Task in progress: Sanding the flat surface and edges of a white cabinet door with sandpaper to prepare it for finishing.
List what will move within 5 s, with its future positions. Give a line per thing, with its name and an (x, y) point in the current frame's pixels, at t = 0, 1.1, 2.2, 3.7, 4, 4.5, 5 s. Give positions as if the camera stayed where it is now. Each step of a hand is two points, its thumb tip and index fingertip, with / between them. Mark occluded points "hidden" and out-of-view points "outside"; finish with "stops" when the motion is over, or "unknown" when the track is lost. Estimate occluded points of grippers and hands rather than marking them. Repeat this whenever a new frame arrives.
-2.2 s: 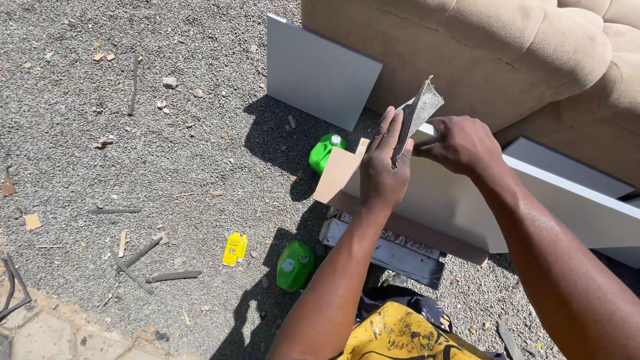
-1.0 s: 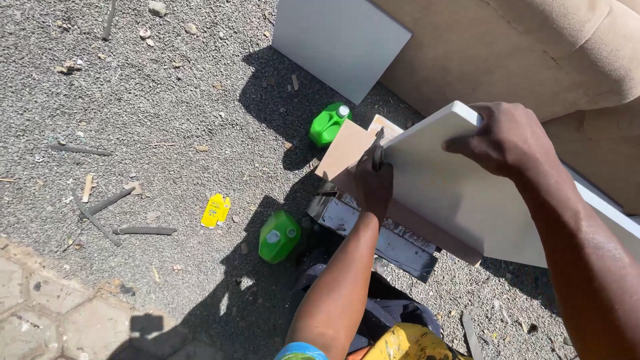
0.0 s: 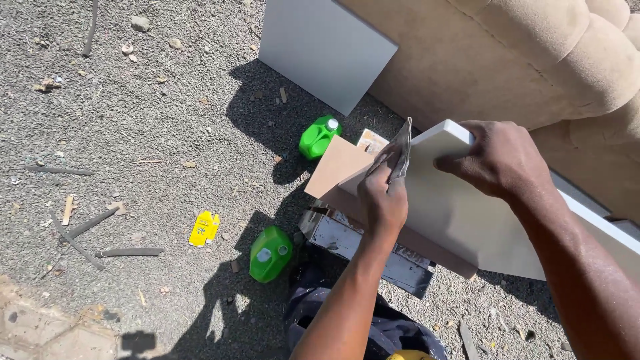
white cabinet door: (490, 215) (475, 208) (536, 239) (538, 242) (529, 240) (524, 241) (519, 243)
folded gray sandpaper: (402, 150) (362, 169) (437, 134) (484, 153) (439, 122) (422, 120) (401, 101)
left hand: (398, 162)/(402, 146) (359, 182)/(366, 165) (422, 169)/(457, 126) (478, 180)/(507, 151) (444, 158)/(466, 118) (429, 148)/(408, 130) (392, 125)/(383, 121)
right hand: (445, 163)/(460, 162) (446, 164)/(451, 154) (459, 153)/(458, 149) (497, 189)/(515, 192) (500, 191)/(519, 191) (497, 193)/(513, 193) (495, 201)/(509, 195)

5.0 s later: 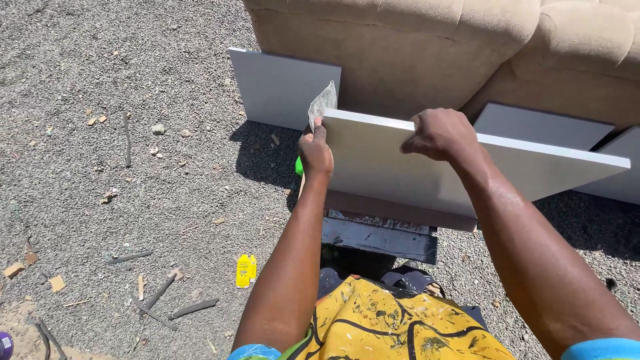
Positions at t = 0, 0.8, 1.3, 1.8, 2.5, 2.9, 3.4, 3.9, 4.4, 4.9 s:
white cabinet door: (435, 172) (413, 169) (438, 176) (444, 170) (449, 166) (444, 158) (440, 156) (432, 145) (423, 139) (387, 205)
folded gray sandpaper: (321, 107) (325, 176) (342, 99) (443, 141) (475, 134) (532, 108) (444, 123) (578, 147) (544, 148) (471, 191)
left hand: (319, 125)/(318, 125) (334, 188)/(334, 182) (332, 112)/(334, 98) (428, 154)/(454, 130) (463, 140)/(474, 128) (440, 125)/(420, 115) (432, 103)/(421, 115) (350, 81)/(342, 90) (332, 115)/(324, 129) (325, 175)/(307, 172)
right hand: (402, 147)/(414, 140) (376, 148)/(371, 134) (386, 143)/(404, 137) (471, 151)/(489, 135) (461, 150)/(506, 100) (535, 122)/(544, 129) (454, 146)/(455, 133) (553, 154)/(565, 164) (523, 148)/(528, 148) (470, 202)/(473, 193)

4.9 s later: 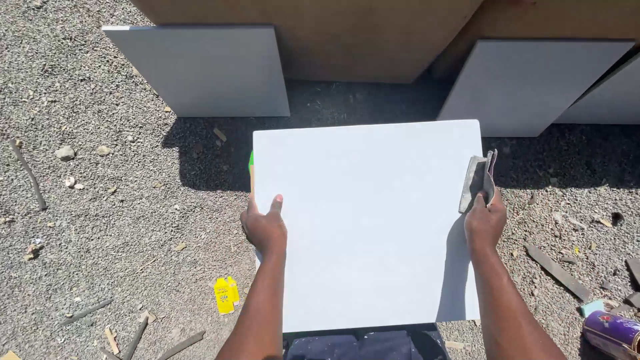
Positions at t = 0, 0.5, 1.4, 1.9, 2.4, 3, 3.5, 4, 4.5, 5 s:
white cabinet door: (370, 225) (365, 219) (370, 208) (370, 208) (370, 208) (366, 217) (373, 220) (363, 220) (366, 217) (369, 220)
folded gray sandpaper: (478, 181) (493, 177) (309, 164) (271, 165) (286, 167) (310, 162) (398, 159) (447, 140) (444, 172) (423, 209)
left hand: (278, 198)/(254, 198) (310, 218)/(274, 202) (275, 181)/(307, 212) (268, 179)/(303, 206) (267, 179)/(300, 205) (260, 200)/(248, 202) (270, 211)/(257, 213) (260, 210)/(261, 221) (251, 211)/(256, 215) (256, 216)/(260, 216)
right hand: (478, 198)/(481, 184) (475, 198)/(492, 179) (306, 166)/(311, 144) (271, 170)/(270, 144) (271, 176)/(267, 153) (295, 160)/(311, 141) (388, 155)/(410, 138) (441, 134)/(462, 121) (439, 169)/(464, 158) (414, 204)/(442, 199)

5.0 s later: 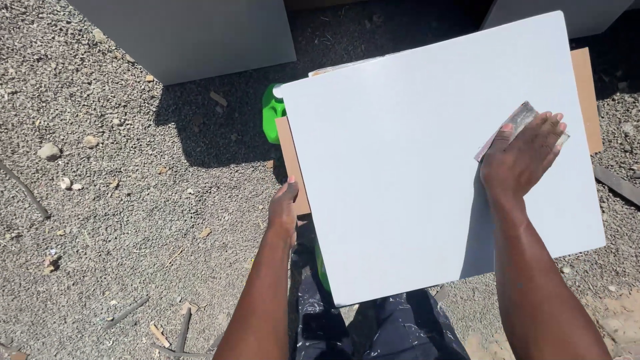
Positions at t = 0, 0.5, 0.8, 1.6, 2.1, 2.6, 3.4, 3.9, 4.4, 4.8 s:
folded gray sandpaper: (520, 133) (520, 160) (498, 103) (447, 180) (389, 220) (420, 237) (583, 199) (538, 200) (350, 274) (493, 292)
left hand: (293, 182)/(294, 182) (327, 135)/(332, 158) (324, 94)/(340, 119) (441, 136)/(416, 162) (436, 127)/(410, 156) (434, 126)/(413, 152) (437, 130)/(411, 159) (432, 130)/(405, 157) (414, 139)/(399, 169) (442, 169)/(423, 185)
right hand: (510, 128)/(547, 114) (508, 157)/(547, 144) (479, 102)/(498, 75) (429, 196)/(445, 161) (362, 237)/(373, 203) (397, 248)/(418, 218) (580, 190)/(618, 188) (520, 192)/(559, 179) (328, 302)/(340, 263) (496, 299)/(512, 317)

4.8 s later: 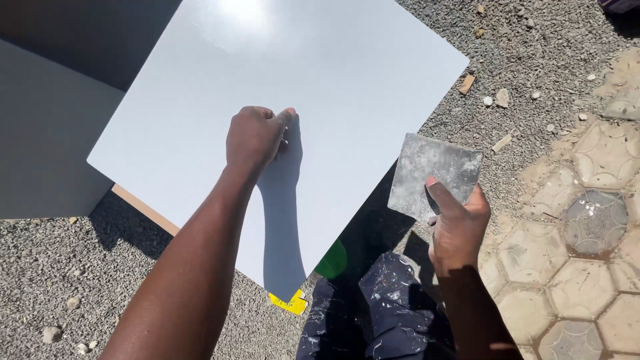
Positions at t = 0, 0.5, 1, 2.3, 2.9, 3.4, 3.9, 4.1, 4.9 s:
folded gray sandpaper: (433, 177) (464, 72) (468, 68) (463, 52) (427, 23) (459, 66) (392, 179) (450, 81) (451, 4)
left hand: (288, 112)/(284, 138) (358, 97)/(324, 129) (357, 97)/(323, 130) (353, 90)/(324, 129) (362, 78)/(323, 111) (353, 86)/(320, 124) (352, 85)/(321, 125) (353, 89)/(322, 127) (362, 77)/(319, 103)
right hand: (432, 184)/(472, 185) (447, 87)/(454, 79) (447, 79)/(449, 84) (453, 53)/(445, 68) (438, 35)/(427, 42) (450, 71)/(450, 73) (398, 170)/(406, 175) (459, 79)/(467, 79) (466, 1)/outside

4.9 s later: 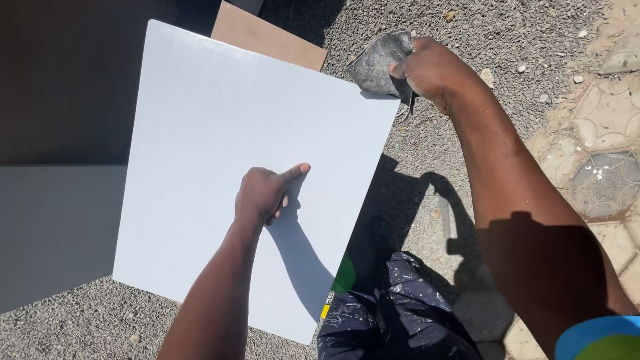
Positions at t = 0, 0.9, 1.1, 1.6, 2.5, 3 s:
folded gray sandpaper: (383, 67) (406, 132) (370, 228) (383, 203) (331, 262) (270, 319)
left hand: (310, 164)/(276, 200) (302, 164)/(286, 200) (303, 165)/(288, 200) (309, 166)/(290, 199) (303, 333)/(316, 320) (264, 346)/(280, 334)
right hand: (393, 70)/(420, 43) (401, 150)/(419, 129) (373, 228)/(377, 220) (381, 218)/(388, 201) (325, 283)/(378, 244) (272, 325)/(279, 321)

